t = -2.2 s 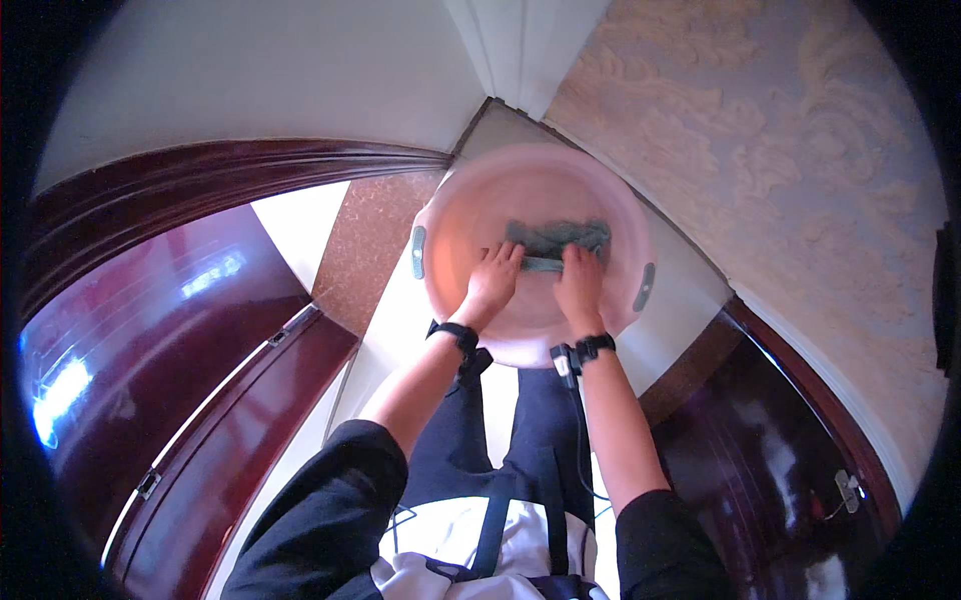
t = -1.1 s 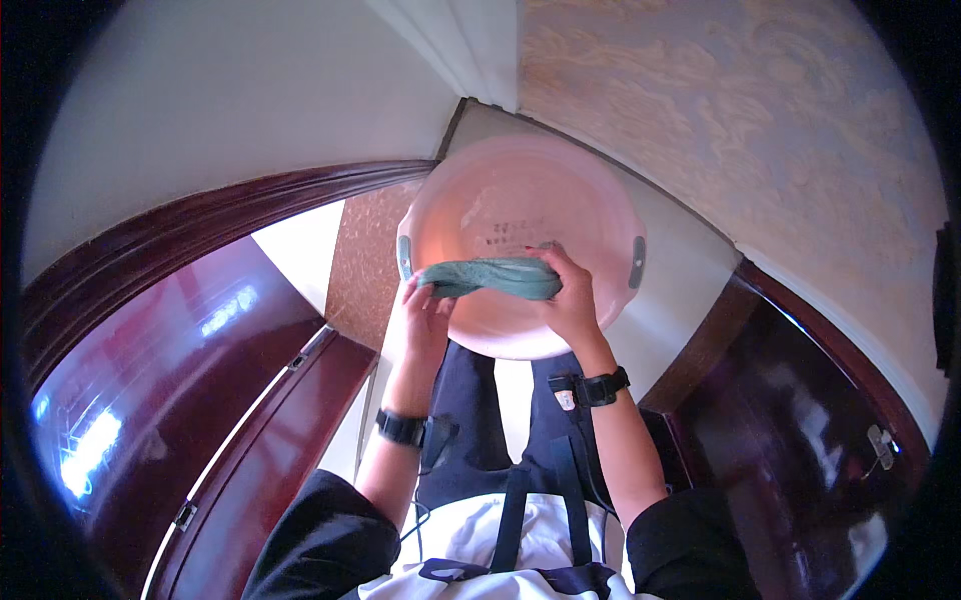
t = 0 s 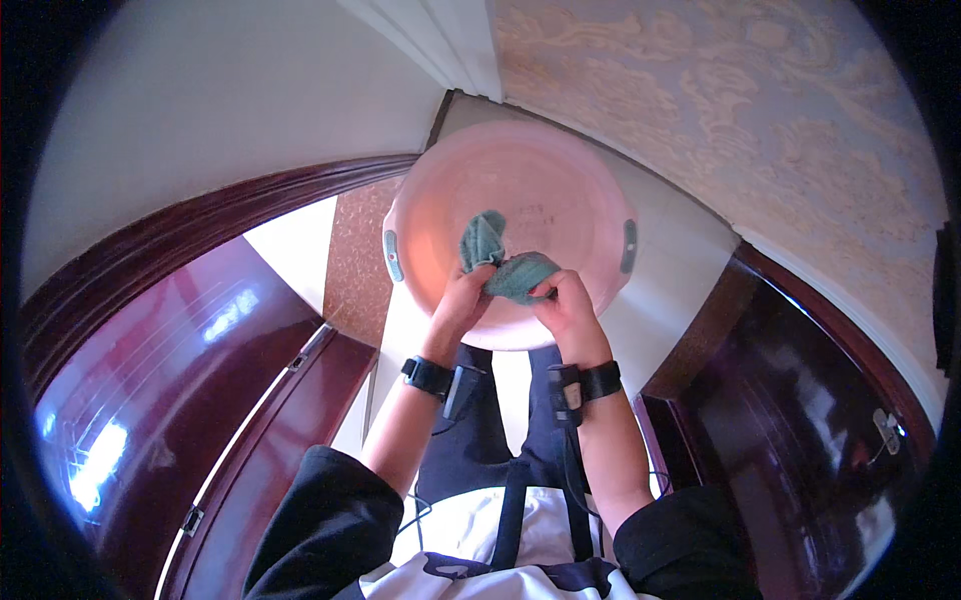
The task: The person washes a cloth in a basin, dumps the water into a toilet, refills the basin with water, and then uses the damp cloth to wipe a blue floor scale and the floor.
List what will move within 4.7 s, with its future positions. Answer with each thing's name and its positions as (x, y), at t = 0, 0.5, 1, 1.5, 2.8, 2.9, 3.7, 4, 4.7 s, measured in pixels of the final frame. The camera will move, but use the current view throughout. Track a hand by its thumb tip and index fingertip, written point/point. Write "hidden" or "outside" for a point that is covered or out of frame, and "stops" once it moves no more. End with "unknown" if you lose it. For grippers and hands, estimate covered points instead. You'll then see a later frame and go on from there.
green cloth: (500, 262) (476, 258) (480, 247) (493, 260) (482, 316) (482, 315) (517, 261) (503, 311) (512, 253)
left hand: (493, 264)/(496, 248) (488, 256)/(488, 242) (490, 259)/(486, 246) (497, 268)/(503, 246) (500, 335)/(515, 321) (502, 330)/(515, 317) (506, 273)/(505, 254) (503, 299)/(526, 294) (501, 261)/(504, 244)
right hand: (536, 296)/(532, 267) (501, 279)/(511, 241) (489, 289)/(494, 270) (493, 308)/(515, 257) (516, 292)/(500, 267) (518, 285)/(505, 264) (522, 269)/(518, 251) (527, 281)/(521, 268) (520, 262)/(519, 247)

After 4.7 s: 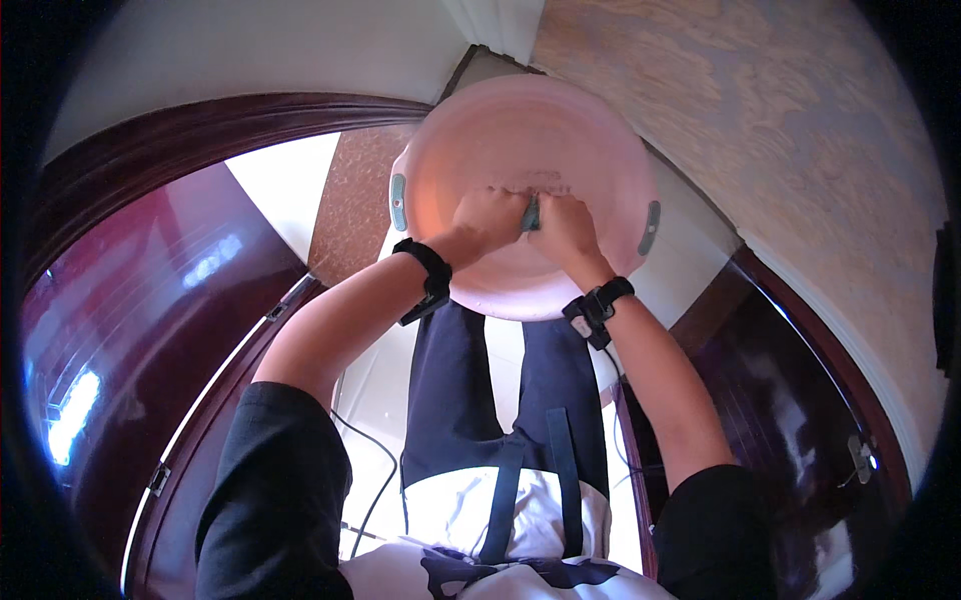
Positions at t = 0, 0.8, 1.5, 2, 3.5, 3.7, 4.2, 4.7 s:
green cloth: (530, 213) (500, 276) (515, 233) (532, 282) (189, 423) (133, 388) hidden hidden
left hand: (517, 219)/(522, 202) (517, 299)/(515, 291) (491, 232)/(504, 201) (506, 310)/(484, 268) (215, 452)/(189, 412) (156, 421)/(134, 379) (39, 282)/(41, 244) unknown
right hand: (538, 223)/(539, 207) (540, 253)/(536, 237) (513, 250)/(520, 218) (561, 255)/(529, 233) (550, 249)/(554, 219) (487, 289)/(504, 268) (49, 251)/(53, 240) unknown

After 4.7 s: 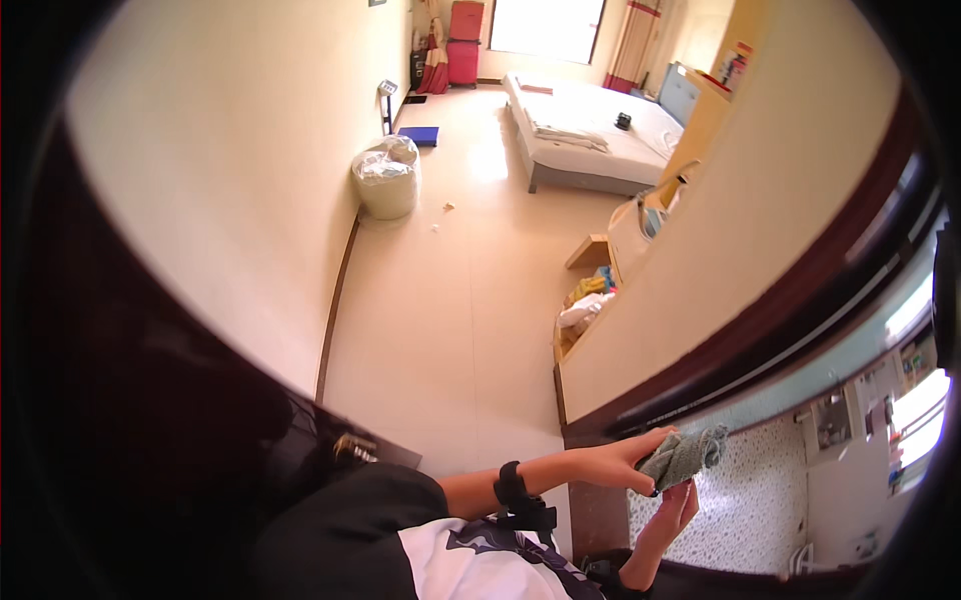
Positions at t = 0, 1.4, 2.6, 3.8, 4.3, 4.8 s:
green cloth: (682, 456) (501, 134) (359, 214) (401, 116) (430, 78) (404, 93)
pale green laundry basket covered in clear plastic: (387, 177) (387, 177) (381, 181) (447, 122) (466, 86) (442, 93)
left hand: (651, 494)/(687, 446) (506, 129)/(502, 136) (366, 209)/(367, 216) (409, 116)/(408, 117) (433, 80)/(433, 82) (413, 92)/(412, 94)
right hand: (688, 479)/(678, 464) (510, 127)/(505, 139) (393, 148)/(393, 144) (484, 105)/(485, 107) (501, 71)/(501, 73) (467, 73)/(466, 76)

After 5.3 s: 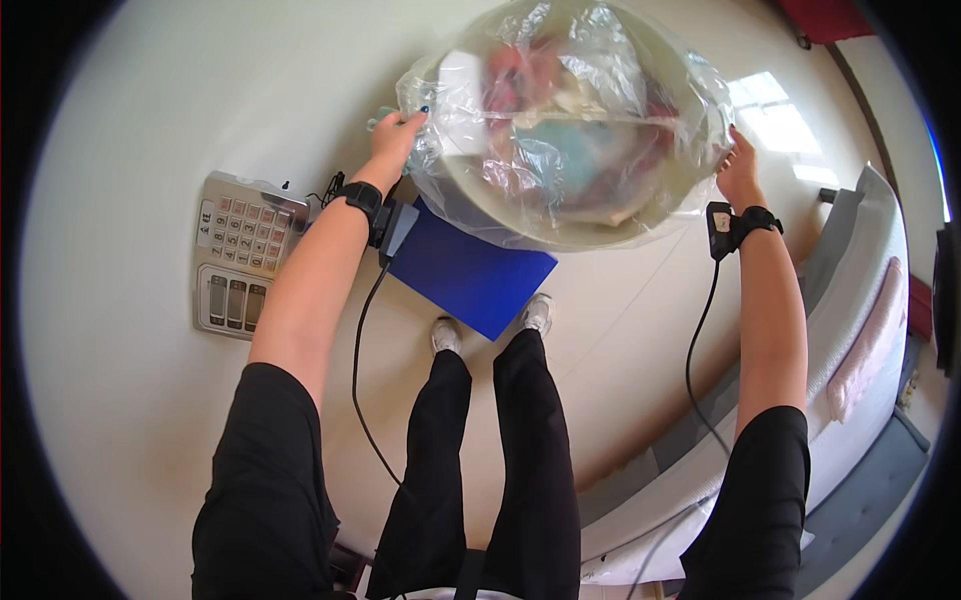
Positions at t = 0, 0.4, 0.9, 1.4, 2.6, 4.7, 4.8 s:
green cloth: (389, 123) (472, 373) (444, 434) (527, 400) (626, 368) (492, 368) (484, 357)
left hand: (425, 121)/(421, 126) (474, 373)/(434, 346) (435, 456)/(438, 425) (390, 380)/(394, 376) (466, 311)/(477, 296) (492, 364)/(493, 362) (487, 356)/(490, 354)
right hand: (731, 128)/(720, 135) (593, 333)/(579, 320) (452, 454)/(447, 435) (518, 405)/(528, 405) (614, 362)/(624, 366) (510, 379)/(512, 377) (513, 381)/(514, 380)

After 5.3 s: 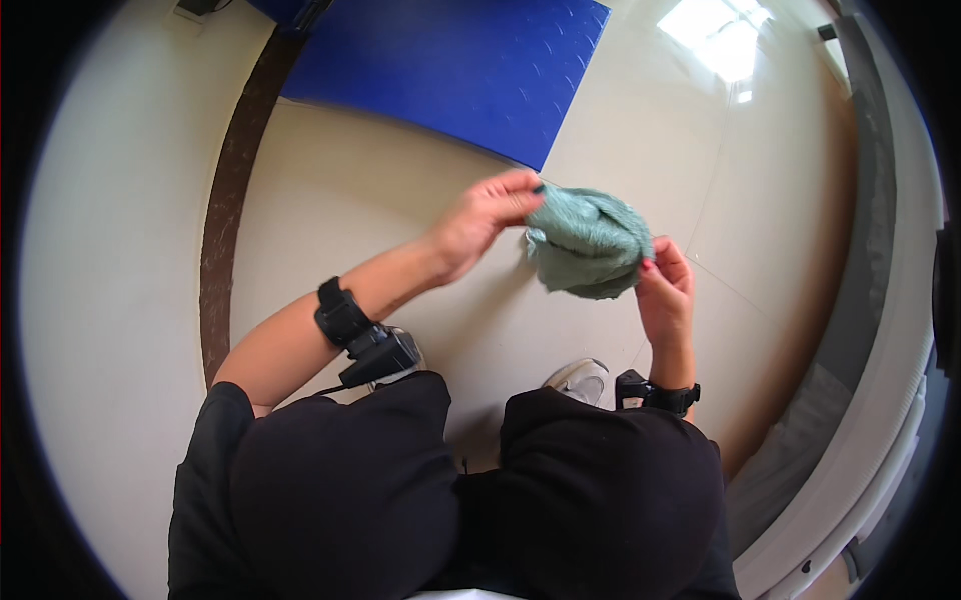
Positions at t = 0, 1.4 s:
green cloth: (587, 242) (742, 412)
left hand: (542, 196)/(549, 206) (473, 136)/(451, 108)
right hand: (640, 267)/(644, 255) (738, 409)/(751, 424)

